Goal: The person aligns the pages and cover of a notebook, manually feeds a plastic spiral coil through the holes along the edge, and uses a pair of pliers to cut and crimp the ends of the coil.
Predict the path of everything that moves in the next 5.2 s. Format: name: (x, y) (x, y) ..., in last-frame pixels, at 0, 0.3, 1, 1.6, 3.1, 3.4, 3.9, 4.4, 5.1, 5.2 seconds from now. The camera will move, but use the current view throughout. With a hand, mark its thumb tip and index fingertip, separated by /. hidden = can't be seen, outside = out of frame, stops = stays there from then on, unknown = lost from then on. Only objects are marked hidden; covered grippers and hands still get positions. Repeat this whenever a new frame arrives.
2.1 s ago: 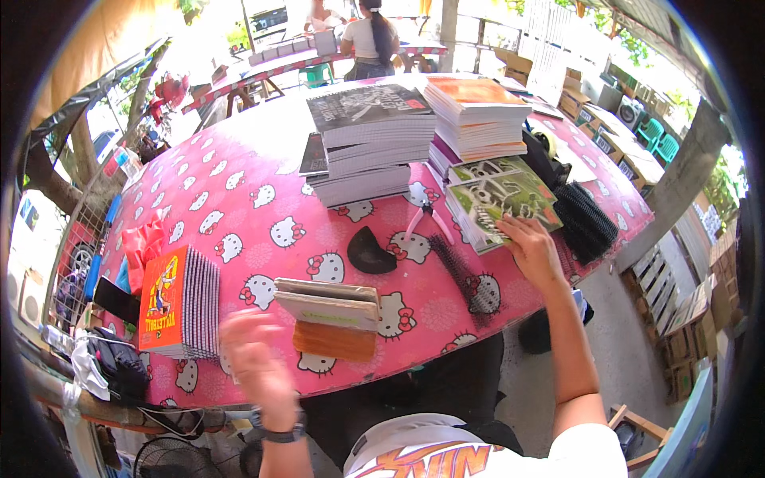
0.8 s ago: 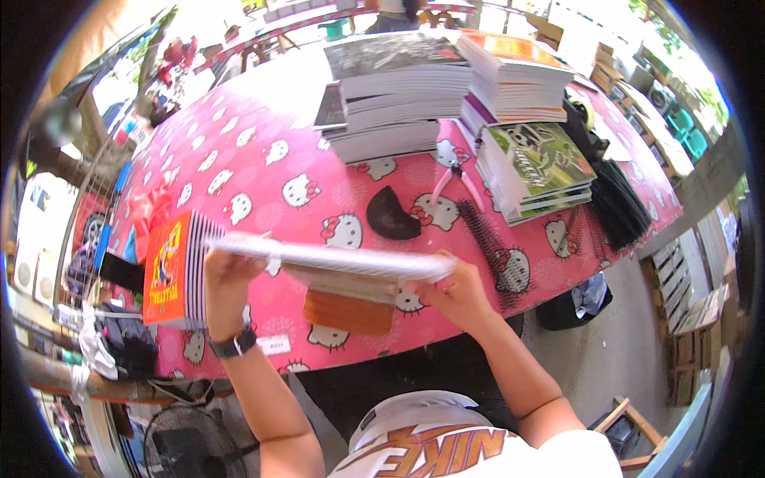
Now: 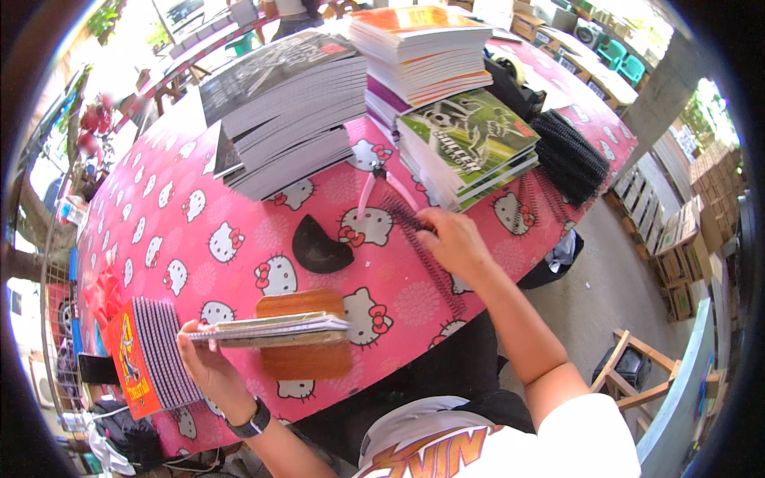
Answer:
green soccer notebook: (268, 330) (270, 327) (280, 324) (273, 319) (267, 303) (298, 297) (277, 310) (277, 310) (273, 326) (272, 319)
black spiral coil: (430, 257) (421, 228) (424, 245) (395, 283) (404, 308) (411, 308) (411, 308) (411, 308) (410, 308) (416, 307)
black half-round rubber pad: (319, 247) (319, 247) (319, 247) (319, 247) (308, 258) (316, 258) (313, 263) (334, 255) (317, 296) (300, 325)
left hand: (179, 339)/(193, 326) (181, 330)/(191, 309) (180, 335)/(194, 312) (352, 310)/(323, 286) (350, 314)/(332, 312) (279, 334)/(246, 323) (180, 398)/(178, 412) (155, 407)/(142, 410) (325, 334)/(290, 329) (323, 330)/(290, 322)
right hand: (417, 238)/(417, 219) (426, 223)/(426, 208) (423, 253)/(432, 231) (381, 293)/(357, 278) (340, 258)/(302, 233) (344, 274)/(318, 249) (343, 279)/(308, 242) (361, 277)/(344, 233) (339, 296)/(327, 282) (353, 309)/(322, 312)

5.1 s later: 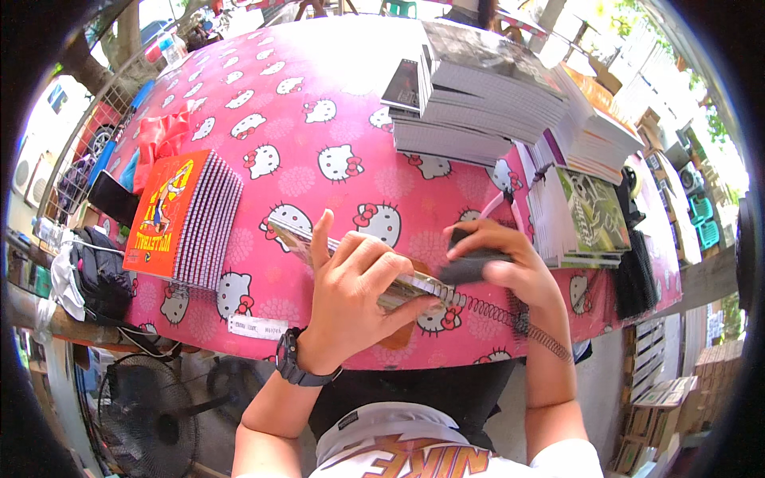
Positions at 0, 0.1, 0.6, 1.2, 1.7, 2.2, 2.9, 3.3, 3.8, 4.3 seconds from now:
green soccer notebook: (359, 263) (360, 256) (369, 262) (382, 260) (374, 256) (392, 255) (397, 259) (396, 285) (441, 321) (452, 309)
black spiral coil: (500, 317) (520, 318) (476, 294) (454, 282) (440, 291) (426, 264) (416, 253) (439, 288) (461, 304) (447, 247)
black half-round rubber pad: (473, 263) (478, 280) (437, 249) (433, 242) (397, 250) (363, 214) (370, 202) (407, 207) stops
left hand: (428, 299)/(406, 276) (427, 294)/(407, 271) (408, 279)/(388, 242) (338, 245)/(299, 194) (326, 236)/(294, 195) (319, 236)/(305, 201) (313, 232)/(305, 203) (409, 286)/(404, 259) (452, 296)/(436, 273) (438, 266)/(457, 241)
right hand: (485, 274)/(456, 255) (517, 292)/(462, 278) (440, 272)/(423, 242) (444, 259)/(407, 237) (444, 258)/(385, 243) (373, 222)/(366, 212) (364, 211)/(370, 191) (406, 311)/(420, 261) (439, 310)/(456, 290) (586, 275)/(592, 191)

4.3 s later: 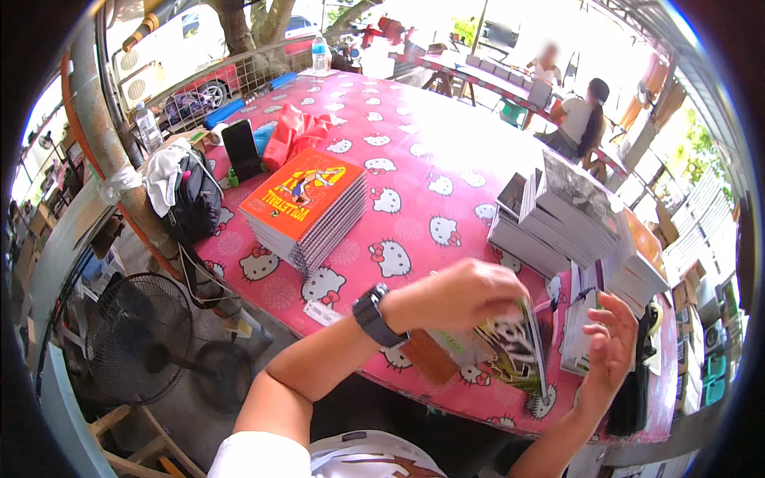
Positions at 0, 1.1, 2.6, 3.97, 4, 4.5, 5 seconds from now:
green soccer notebook: (512, 344) (287, 188) (304, 190) stops
green soccer notebook: (612, 337) (612, 337) (461, 312) (483, 321) (483, 321) (470, 313) (476, 311)
black spiral coil: (521, 305) (314, 211) (330, 205) stops
black spiral coil: hidden hidden hidden (534, 347) (535, 348) (550, 349) (538, 365)
left hand: (512, 316)/(528, 303) (325, 216)/(314, 199) (416, 304)/(420, 281) (495, 356)/(521, 320) (506, 373)/(531, 329) (507, 362)/(526, 333) (502, 353)/(513, 350)
right hand: (596, 339)/(612, 298) (600, 353)/(602, 345) (473, 396)/(476, 377) (522, 351)/(532, 351) (519, 351)/(530, 350) (548, 361)/(550, 339) (521, 365)/(530, 350)

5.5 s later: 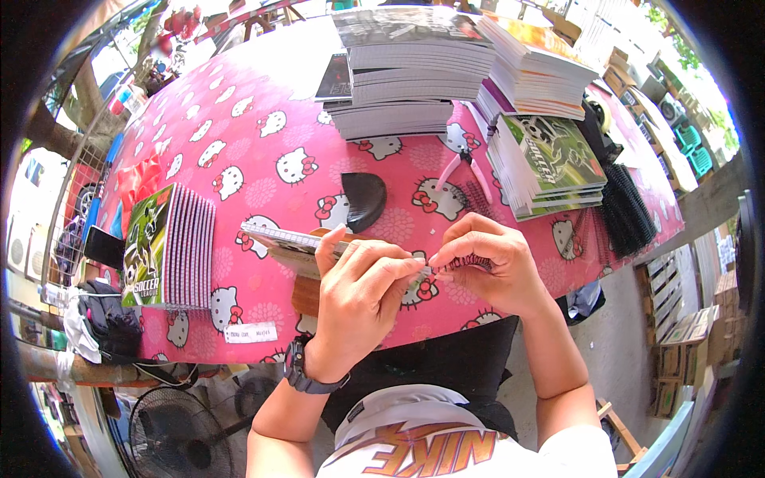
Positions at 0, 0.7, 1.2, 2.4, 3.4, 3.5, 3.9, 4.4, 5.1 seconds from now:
green soccer notebook: (335, 251) (338, 254) (316, 244) (326, 252) (336, 255) (335, 252) (326, 249) (347, 248) (340, 250)
black spiral coil: (464, 262) (471, 274) (449, 297) (440, 274) (401, 278) (407, 270) (364, 270) (340, 263) (314, 258)
black half-round rubber pad: (363, 200) (363, 200) (369, 198) (429, 236) (402, 219) (386, 222) (373, 226) (351, 224) (312, 208)
left hand: (408, 271)/(414, 266) (417, 276)/(423, 260) (439, 273)/(428, 270) (390, 270)/(377, 252) (374, 268)/(335, 199) (376, 264)/(336, 196) (311, 239)/(240, 207) (297, 238)/(276, 204) (294, 237)/(276, 208)
right hand: (443, 277)/(436, 262) (452, 280)/(434, 231) (380, 226)/(350, 185) (451, 248)/(427, 235) (448, 207)/(402, 214) (401, 226)/(395, 222) (406, 229)/(374, 220) (372, 225)/(352, 222) (336, 212)/(327, 210)

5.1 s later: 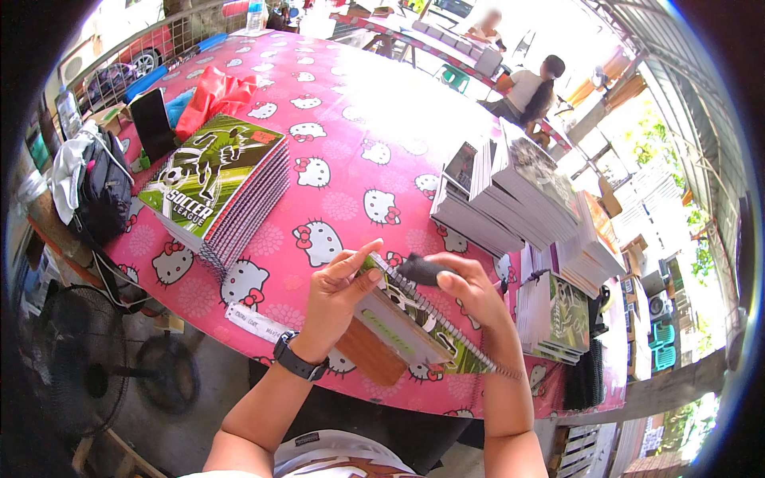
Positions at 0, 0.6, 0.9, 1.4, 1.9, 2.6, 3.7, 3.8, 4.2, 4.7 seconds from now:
green soccer notebook: (427, 317) (440, 321) (448, 344) (463, 357) (192, 127) (214, 181) (219, 167) stops
green soccer notebook: (569, 314) (569, 314) (569, 314) (569, 314) (569, 314) (569, 314) (559, 326) (558, 333) (506, 330) (412, 300)
black spiral coil: (446, 323) (447, 317) (465, 329) (477, 322) (276, 189) (255, 219) (248, 184) stops
black half-round rubber pad: (424, 271) (444, 285) (435, 288) stops
left hand: (380, 278)/(378, 243) (388, 274)/(394, 246) (460, 331)/(471, 315) (485, 353)/(486, 322) (127, 179)/(119, 151) (141, 183)/(155, 169) (428, 358)/(435, 303) (475, 370)/(487, 325) (388, 306)/(387, 248) (343, 257)/(344, 235)
right hand: (450, 290)/(419, 275) (434, 295)/(447, 266) (462, 356)/(487, 324) (490, 341)/(498, 336) (347, 45)/(338, 45) (284, 133)/(276, 131) (530, 350)/(531, 329) (511, 383)/(515, 355) (501, 354)/(511, 327) (439, 362)/(445, 348)

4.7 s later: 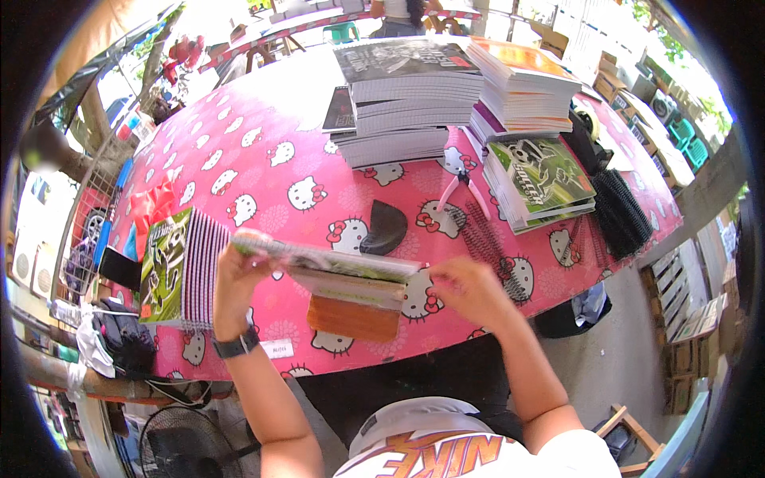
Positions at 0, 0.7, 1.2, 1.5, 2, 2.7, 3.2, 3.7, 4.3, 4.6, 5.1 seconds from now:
black spiral coil: hidden (487, 228) (448, 267) (439, 265) (443, 269) (453, 284) (444, 289) (458, 279) (454, 272) (432, 281) (409, 264)
black half-round rubber pad: (385, 227) (385, 227) (385, 227) (385, 227) (385, 227) (385, 227) (412, 234) (427, 234) (401, 238) (400, 230) (363, 230)
left hand: (277, 260)/(268, 243) (406, 269)/(369, 217) (392, 280)/(397, 263) (385, 280)/(393, 272) (386, 280)/(394, 271) (411, 282)/(400, 266) (406, 287)/(397, 270) (386, 278)/(364, 264) (378, 276)/(346, 240) (377, 283)/(339, 232) (293, 243)/(251, 210)
right hand: (435, 291)/(433, 273) (485, 221)/(487, 216) (440, 275)/(429, 254) (430, 277)/(422, 260) (429, 292)/(415, 272) (443, 240)/(442, 204) (414, 262)/(405, 222) (517, 225)/(414, 241) (402, 250)/(407, 232) (392, 243)/(390, 230) (398, 237)/(365, 231)

